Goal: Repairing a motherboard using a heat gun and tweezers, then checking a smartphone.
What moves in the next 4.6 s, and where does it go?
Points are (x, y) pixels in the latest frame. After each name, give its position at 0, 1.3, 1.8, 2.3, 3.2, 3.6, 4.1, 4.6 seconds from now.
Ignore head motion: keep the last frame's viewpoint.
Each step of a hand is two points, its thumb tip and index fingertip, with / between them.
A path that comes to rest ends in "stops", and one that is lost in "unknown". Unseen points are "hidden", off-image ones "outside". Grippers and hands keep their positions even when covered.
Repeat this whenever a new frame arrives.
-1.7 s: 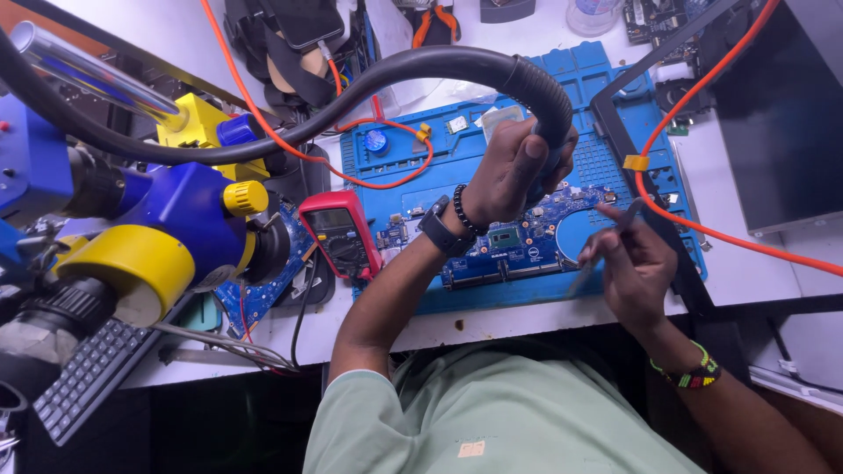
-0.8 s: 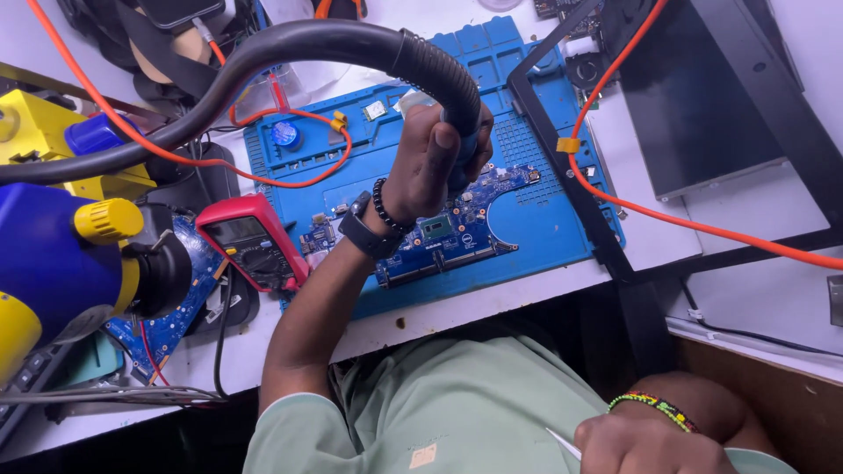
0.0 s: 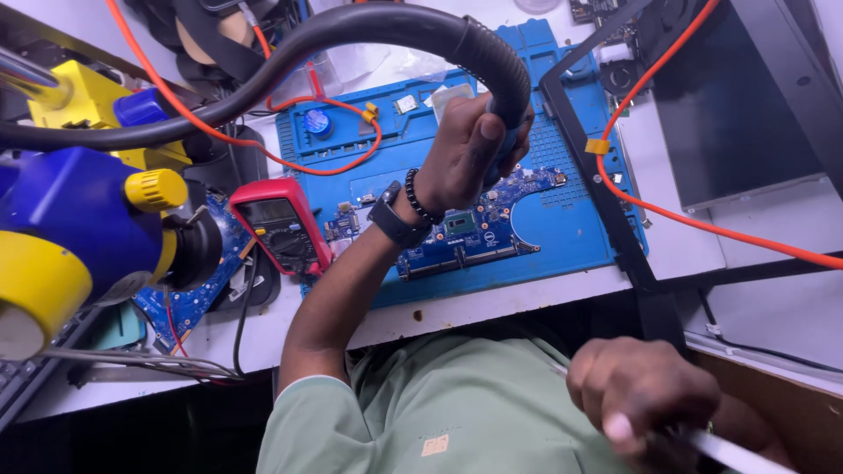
metal tweezers: (672, 432) (598, 443) (590, 453) (582, 463) (663, 323) (720, 345) (634, 263) (580, 227)
right hand: (651, 424)/(617, 427) outside unknown

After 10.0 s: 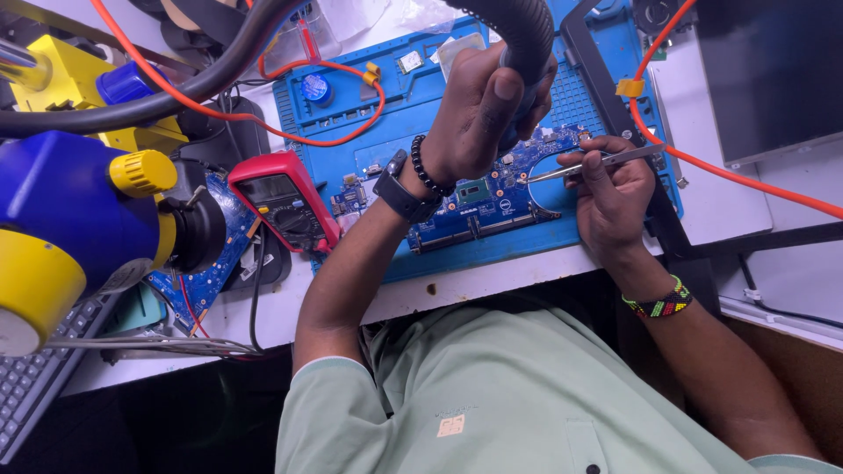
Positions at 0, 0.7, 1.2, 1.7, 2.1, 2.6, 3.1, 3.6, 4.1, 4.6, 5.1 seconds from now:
hot air gun with black hose: (526, 72) (526, 70) (527, 74) (527, 73) (523, 69) (522, 70) (526, 71) (523, 66) (524, 65) (526, 53) (526, 53)
right hand: (591, 153)/(586, 145) (592, 152)/(588, 145) (591, 154)/(587, 145) (591, 153)/(586, 146) (591, 152)/(587, 145) (591, 152)/(587, 145) (591, 152)/(587, 145) (590, 152)/(588, 145) (597, 155)/(603, 141) stops

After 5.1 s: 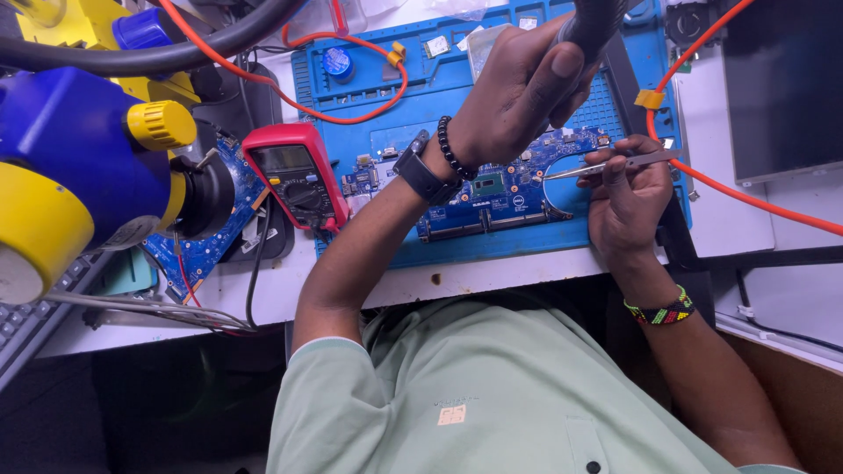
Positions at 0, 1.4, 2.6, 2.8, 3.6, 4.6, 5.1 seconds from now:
hot air gun with black hose: (586, 39) (568, 31) (536, 54) (532, 54) (536, 63) (532, 56) outside
metal tweezers: (611, 166) (589, 171) (559, 196) (560, 195) (557, 202) (552, 200) (580, 196)
left hand: (572, 53)/(568, 92) (557, 56)/(575, 80) (537, 63)/(587, 61) (533, 64)/(583, 63) (539, 73)/(579, 72) (532, 67)/(578, 66) outside
right hand: (618, 156)/(623, 145) (566, 165)/(576, 163) (525, 173)/(530, 170) (524, 172)/(530, 167) (521, 174)/(527, 173) (517, 175)/(525, 176) (543, 179)/(559, 176)

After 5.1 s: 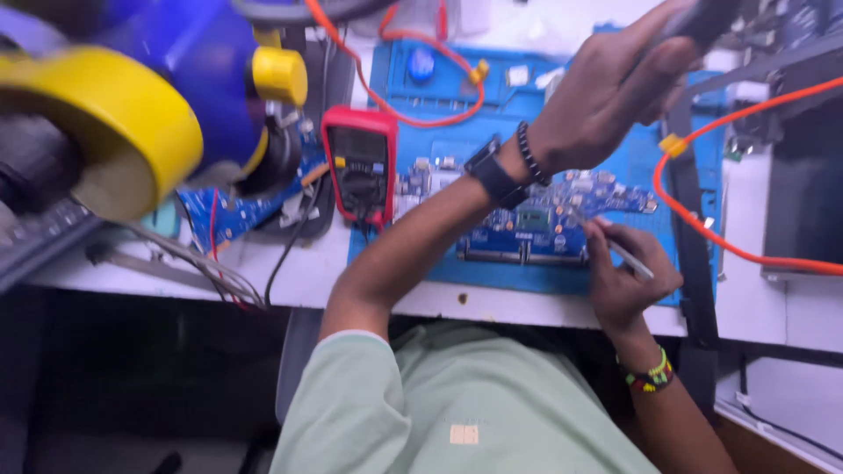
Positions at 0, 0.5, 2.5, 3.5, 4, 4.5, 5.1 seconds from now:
hot air gun with black hose: (692, 33) outside hidden hidden hidden hidden hidden
metal tweezers: (619, 250) (634, 269) hidden hidden (637, 306) stops
smartphone in a light case: hidden hidden (149, 405) (162, 421) (411, 337) (466, 294) (475, 281)
left hand: (685, 47)/(712, 47) outside (160, 453)/(157, 408) (162, 458)/(151, 451) outside/(147, 426) outside/(130, 456) outside/(138, 445)
right hand: (592, 225)/(608, 226) (557, 251)/(584, 238) (439, 403)/(418, 399) (242, 406)/(202, 377) (495, 274)/(438, 244) (561, 286)/(510, 256) (554, 268)/(515, 243)

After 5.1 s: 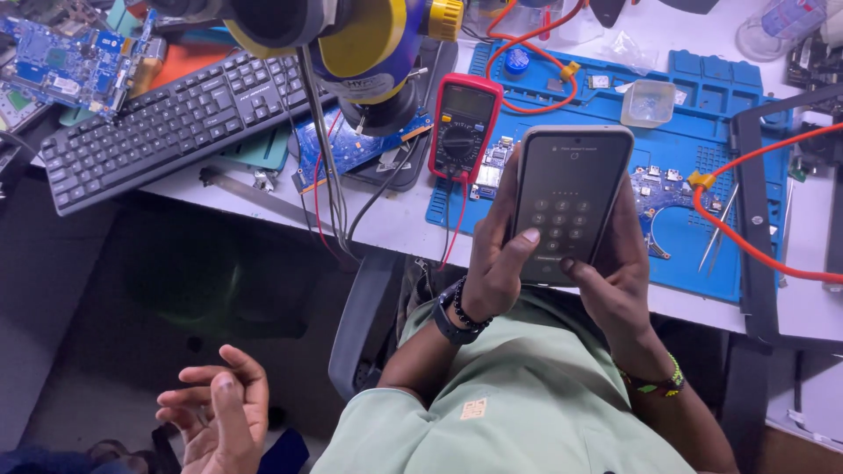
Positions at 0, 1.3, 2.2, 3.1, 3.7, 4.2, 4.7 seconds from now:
smartphone in a light case: (566, 207) (568, 201) (575, 200) (566, 203) (560, 200) (566, 200) (552, 193)
left hand: (215, 368)/(232, 329) (205, 378)/(214, 341) (205, 380)/(213, 345) (203, 382)/(208, 350) (200, 383)/(202, 350) (200, 381)/(202, 351) (198, 371)/(199, 342)
right hand: (638, 206)/(597, 194) (590, 216)/(555, 194) (576, 222)/(543, 196) (577, 236)/(548, 206) (547, 237)/(515, 201) (559, 237)/(527, 198) (560, 220)/(524, 173)

